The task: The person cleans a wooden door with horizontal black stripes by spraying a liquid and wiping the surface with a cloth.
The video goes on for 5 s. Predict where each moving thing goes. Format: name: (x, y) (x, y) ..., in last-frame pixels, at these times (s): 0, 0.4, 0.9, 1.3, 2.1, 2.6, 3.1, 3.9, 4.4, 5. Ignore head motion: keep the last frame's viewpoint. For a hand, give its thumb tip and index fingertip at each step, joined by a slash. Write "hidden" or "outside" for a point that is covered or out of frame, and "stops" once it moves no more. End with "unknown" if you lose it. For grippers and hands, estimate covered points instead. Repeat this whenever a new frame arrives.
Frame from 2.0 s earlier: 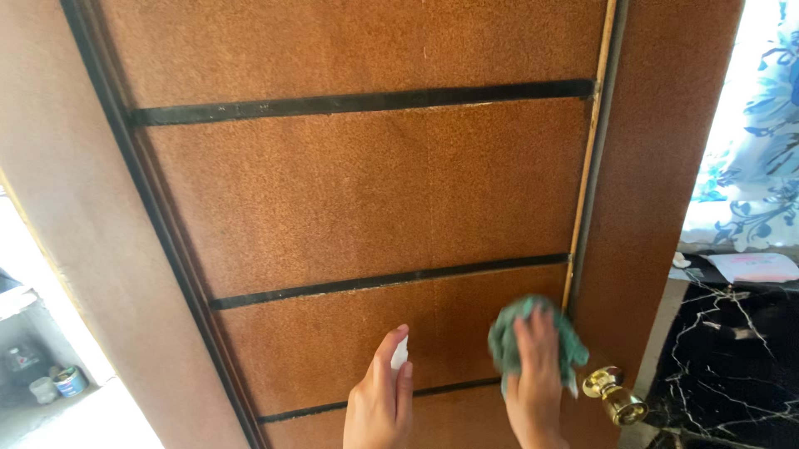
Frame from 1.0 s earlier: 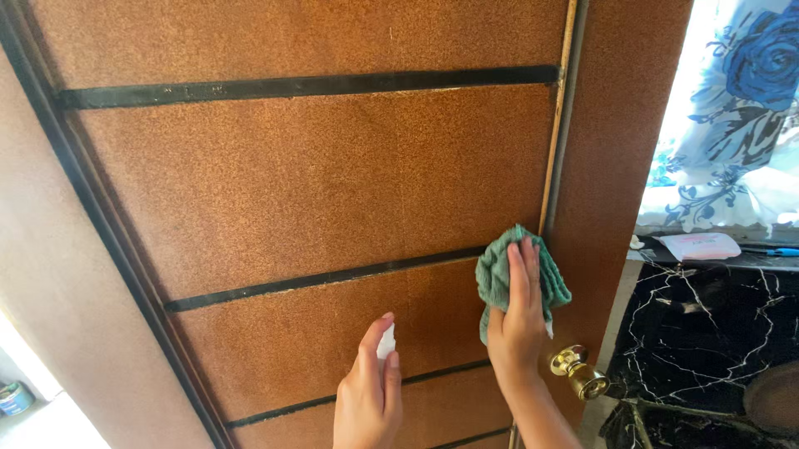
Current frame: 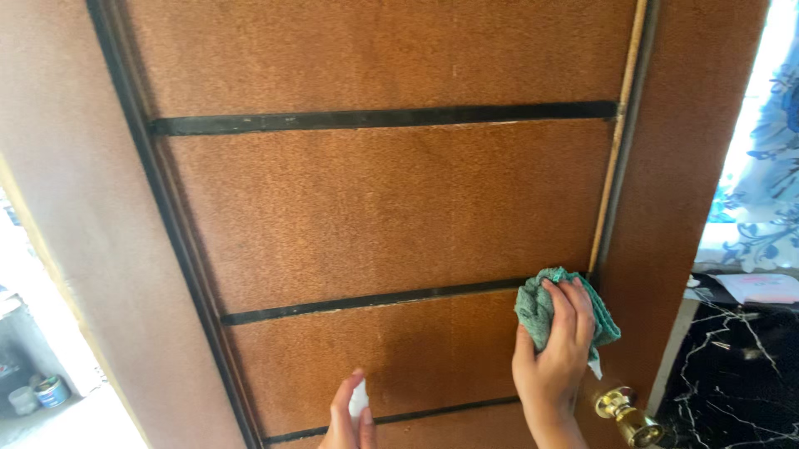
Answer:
green cleaning cloth: (566, 313) (450, 328) (367, 367) (432, 348) (360, 424) (305, 436) (361, 441) (547, 414) (531, 413) (576, 361)
small white spray bottle with blue end: (358, 404) (326, 402) (301, 406) (248, 426) (223, 427) (214, 437) (301, 438) (395, 411) (431, 398) (448, 388)
left hand: (359, 407)/(349, 380) (332, 401)/(317, 369) (304, 408)/(289, 377) (241, 441)/(238, 395) (219, 437)/(212, 392) (211, 448)/(206, 404) (295, 448)/(300, 405) (392, 422)/(394, 379) (429, 414)/(430, 374) (446, 401)/(447, 358)
right hand: (526, 321)/(550, 286) (414, 338)/(422, 298) (356, 406)/(320, 372) (432, 364)/(393, 362) outside/(327, 442) outside/(264, 441) outside/(327, 446) (537, 431)/(526, 395) (528, 435)/(507, 400) (584, 371)/(596, 332)

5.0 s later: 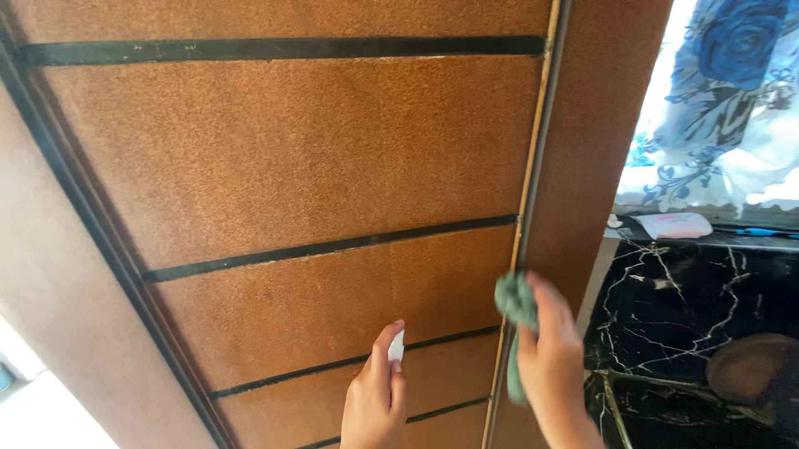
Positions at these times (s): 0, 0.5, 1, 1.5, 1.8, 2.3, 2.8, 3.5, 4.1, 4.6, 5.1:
green cleaning cloth: (517, 312) (554, 330) (518, 344) (404, 371) (339, 389) (244, 412) (159, 322) (248, 421) (234, 355) outside (260, 401)
small white spray bottle with blue end: (396, 352) (421, 339) (362, 359) (253, 411) (189, 434) (131, 447) (92, 434) (105, 430) (101, 432) (125, 438) (142, 433)
left hand: (394, 364)/(394, 322) (420, 353)/(420, 309) (360, 376)/(360, 331) (255, 424)/(247, 379) (191, 447)/(182, 400) outside/(120, 409) (92, 442)/(85, 392) (101, 436)/(97, 388) (98, 443)/(92, 392) outside/(115, 402) outside/(136, 391)
right hand: (525, 320)/(535, 283) (539, 347)/(521, 318) (505, 369)/(489, 332) (386, 393)/(369, 366) (320, 418)/(299, 386) (218, 446)/(199, 410) (169, 346)/(120, 306) (240, 442)/(201, 418) (214, 373)/(168, 356) outside/(242, 439) (239, 431)/(208, 409)

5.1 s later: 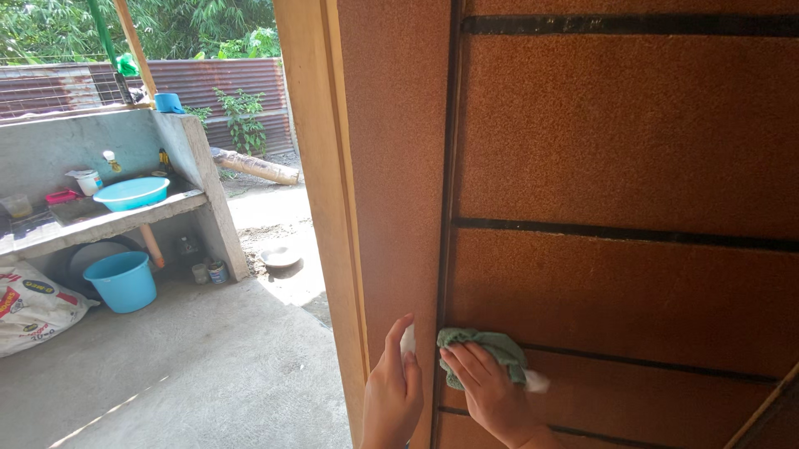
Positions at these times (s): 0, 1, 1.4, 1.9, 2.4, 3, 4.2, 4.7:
green cleaning cloth: (483, 357) (480, 362) (496, 352) (556, 345) (535, 329) (490, 326) (492, 397) (464, 375)
small white spray bottle with blue end: (408, 345) (431, 356) (425, 355) (441, 341) (445, 335) (421, 367) (411, 374) (410, 378)
left hand: (408, 356)/(406, 314) (431, 367)/(429, 328) (424, 370)/(425, 329) (444, 347)/(441, 325) (446, 343)/(445, 319) (434, 337)/(432, 316) (415, 348)/(420, 321) (414, 353)/(420, 325)
right hand: (459, 376)/(444, 347) (473, 380)/(441, 355) (490, 367)/(454, 349) (546, 355)/(528, 328) (524, 330)/(509, 311) (458, 327)/(456, 307) (478, 399)/(457, 394) (454, 387)/(438, 375)

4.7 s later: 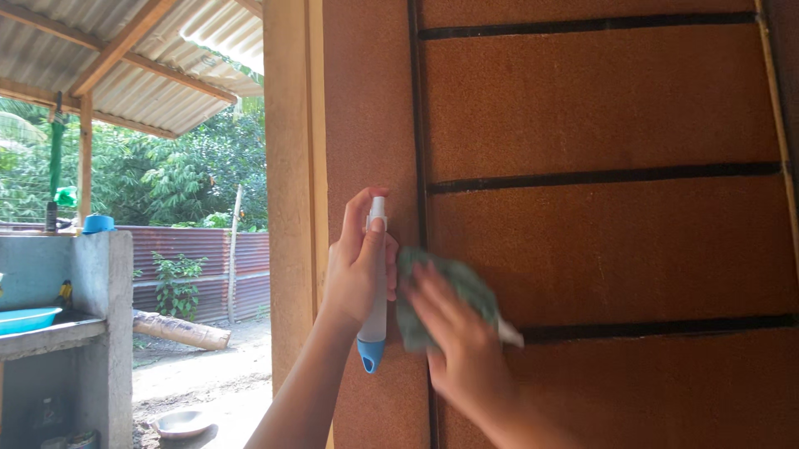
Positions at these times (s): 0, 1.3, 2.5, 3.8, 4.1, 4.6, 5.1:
green cleaning cloth: (447, 297) (468, 254) (641, 207) (649, 233) (780, 224) (696, 189) (667, 205)
small white spray bottle with blue end: (373, 287) (377, 285) (374, 288) (545, 277) (561, 282) (557, 281) (571, 281)
left hand: (377, 219)/(383, 193) (375, 218)/(379, 193) (368, 222)/(367, 198) (545, 210)/(541, 187) (571, 220)/(573, 194) (566, 221)/(564, 196) (581, 219)/(576, 194)
right hand: (436, 341)/(412, 289) (457, 257)/(435, 218) (613, 224)/(603, 181) (622, 269)/(618, 219) (707, 222)/(744, 185) (642, 216)/(651, 171) (615, 221)/(632, 181)

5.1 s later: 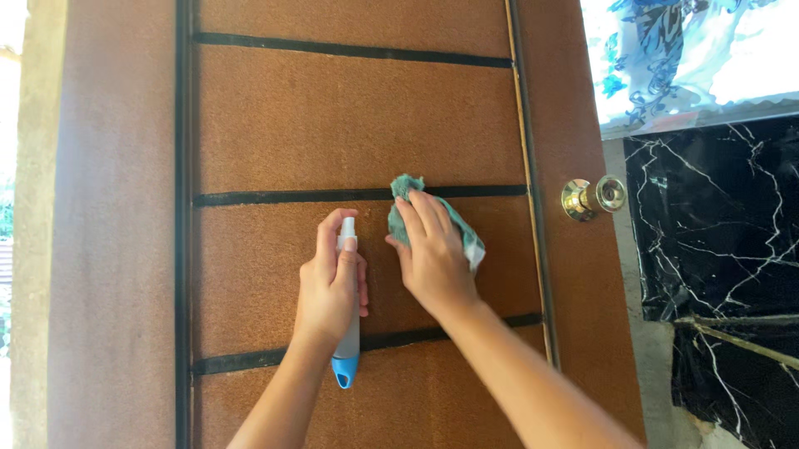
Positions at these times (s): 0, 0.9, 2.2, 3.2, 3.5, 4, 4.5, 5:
green cleaning cloth: (432, 224) (542, 305) (531, 242) (488, 269) (454, 318) (517, 352) (303, 391) (311, 372)
small white spray bottle with blue end: (348, 303) (341, 302) (347, 309) (348, 305) (344, 308) (259, 396) outside outside
left hand: (354, 239)/(354, 214) (345, 245)/(344, 219) (351, 250)/(351, 223) (349, 247)/(350, 218) (349, 249)/(352, 220) (290, 336)/(297, 292) (159, 398)/(166, 346) (139, 408)/(153, 357)
right hand: (394, 240)/(402, 202) (505, 302)/(514, 274) (506, 252)/(503, 219) (436, 261)/(463, 229) (424, 358)/(415, 320) (486, 343)/(502, 307) (261, 405)/(256, 359) (274, 412)/(257, 368)

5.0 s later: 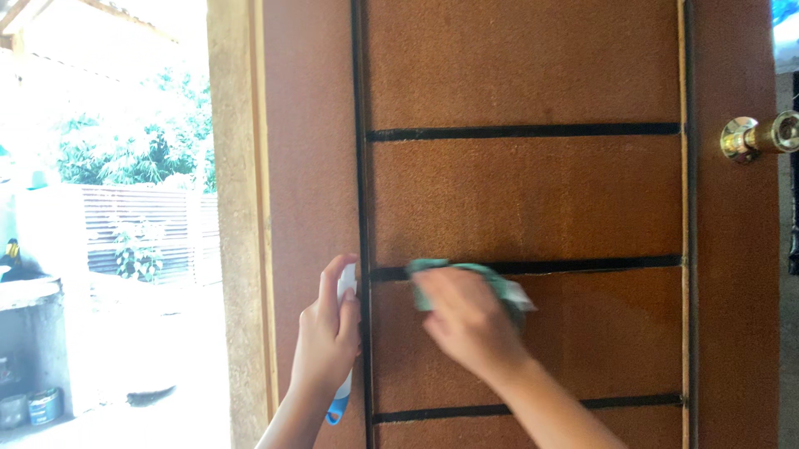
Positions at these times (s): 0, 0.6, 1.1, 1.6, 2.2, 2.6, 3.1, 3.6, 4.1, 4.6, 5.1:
green cleaning cloth: (467, 287) (409, 311) (407, 305) (394, 359) (506, 339) (506, 338) (531, 308) (413, 305) (456, 299) (424, 376) (431, 303)
small white spray bottle with blue end: (345, 345) (339, 344) (326, 353) (331, 364) (381, 309) (418, 307) (357, 342) (335, 349) stops
left hand: (347, 294)/(350, 260) (337, 297)/(349, 258) (325, 300)/(340, 267) (328, 307)/(338, 273) (386, 317)/(377, 293) (422, 314)/(414, 289) (377, 292)/(372, 264) (345, 291)/(352, 265) (349, 295)/(355, 266) (343, 308)/(354, 267) (344, 307)/(353, 266)
right hand: (434, 315)/(425, 277) (375, 325)/(369, 284) (389, 319)/(385, 280) (367, 367)/(364, 325) (470, 338)/(472, 300) (474, 345)/(474, 304) (490, 311)/(510, 277) (376, 316)/(374, 274) (414, 325)/(403, 311) (387, 400)/(371, 378) (398, 314)/(380, 291)

